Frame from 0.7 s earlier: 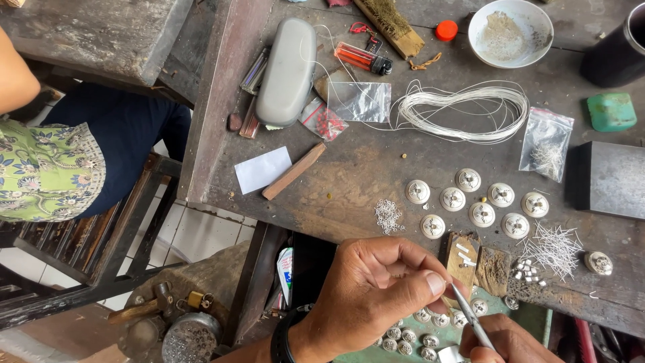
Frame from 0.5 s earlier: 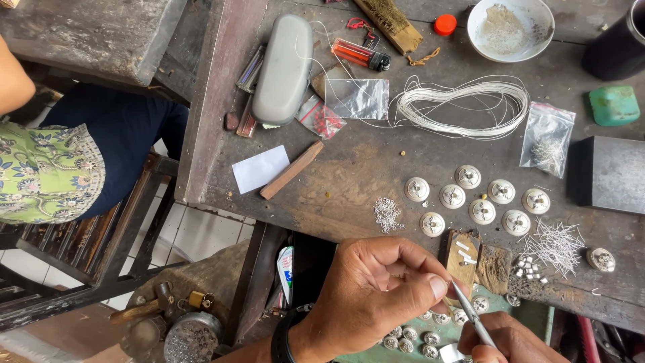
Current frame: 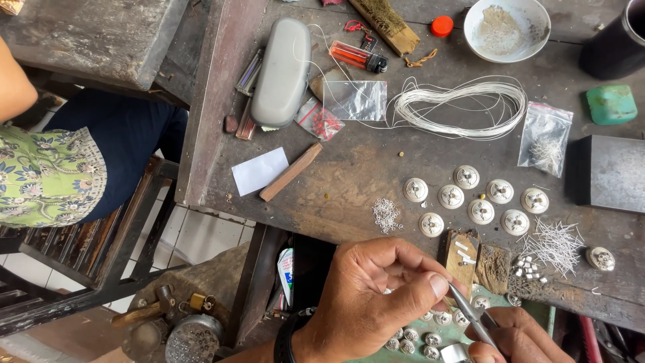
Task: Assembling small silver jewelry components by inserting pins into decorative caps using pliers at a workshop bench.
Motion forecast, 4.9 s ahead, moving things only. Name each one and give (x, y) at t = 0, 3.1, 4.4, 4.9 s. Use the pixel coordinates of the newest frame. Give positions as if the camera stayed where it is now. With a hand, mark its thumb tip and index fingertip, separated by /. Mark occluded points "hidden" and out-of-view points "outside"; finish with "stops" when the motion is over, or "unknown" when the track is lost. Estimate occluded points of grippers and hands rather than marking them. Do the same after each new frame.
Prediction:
small steel pliers: (478, 325) (453, 338) hidden hidden
left hand: (442, 282)/(443, 285) (378, 204)/(387, 198) (422, 221)/(420, 218) (408, 222)/(410, 219)
right hand: (474, 333)/(465, 348) (457, 344)/(451, 335) unknown

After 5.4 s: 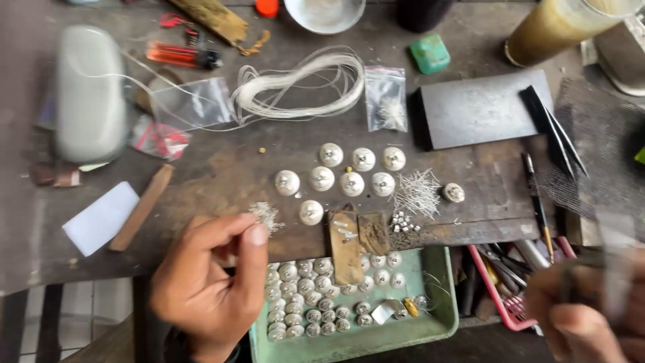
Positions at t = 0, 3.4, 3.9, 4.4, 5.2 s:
small steel pliers: (615, 272) hidden hidden (372, 293) (364, 301)
left hand: (252, 226)/(249, 221) (287, 288)/(292, 278) (289, 292)/(293, 282) (286, 299)/(290, 288) (286, 305)/(292, 292)

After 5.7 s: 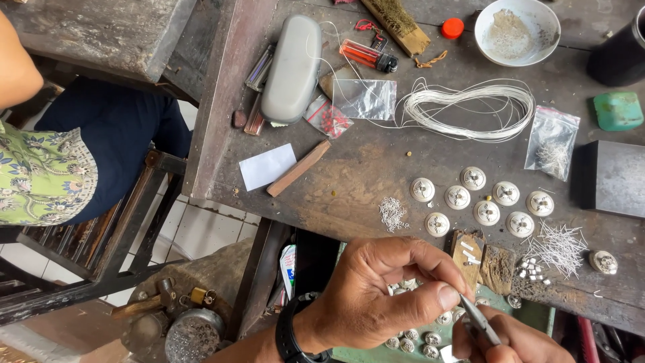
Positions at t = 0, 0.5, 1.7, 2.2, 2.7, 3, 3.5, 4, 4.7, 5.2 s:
small steel pliers: (485, 329) (493, 333) hidden (495, 330) (492, 325) (491, 323) (501, 330) (511, 339) (505, 335) (501, 334)
tiny silver wire ring: hidden hidden hidden hidden hidden hidden hidden (464, 306) (474, 295) (474, 293)
left hand: (450, 292)/(457, 291) (460, 299)/(462, 294) (458, 302)/(460, 296) (460, 295)/(469, 281) (464, 296)/(471, 282) (461, 290)/(472, 281) (459, 292)/(462, 293) (459, 297)/(481, 301) (471, 302)/(481, 296) (469, 297)/(482, 292)
right hand: (492, 349)/outside (506, 357)/outside unknown

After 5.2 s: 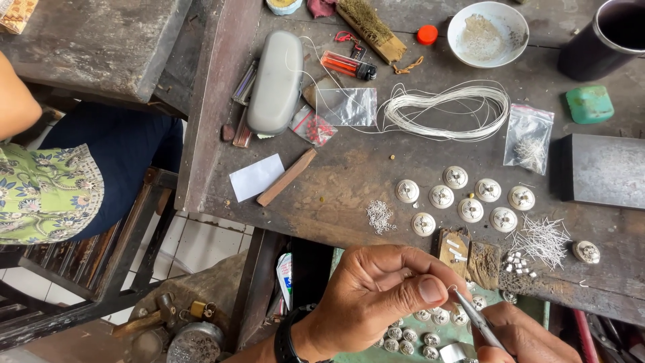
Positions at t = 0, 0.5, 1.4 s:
right hand: (476, 325)/(478, 362) (472, 327)/outside (466, 335)/outside

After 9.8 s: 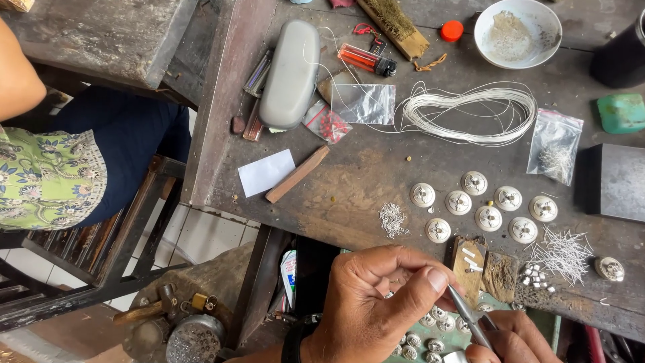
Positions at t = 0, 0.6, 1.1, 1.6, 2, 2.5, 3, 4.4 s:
small steel pliers: (475, 324) (474, 322) (474, 326) (473, 350) (452, 357) outside (439, 359) outside
left hand: (440, 275)/(452, 284) (439, 266)/(446, 278) (442, 269)/(449, 279) (405, 240)/(413, 242) (388, 224)/(389, 226) (370, 196)/(357, 223) (364, 203)/(342, 242) (377, 212)/(374, 243)
right hand: (479, 332)/outside (474, 337)/(469, 348) (481, 335)/(471, 349) outside outside outside outside outside

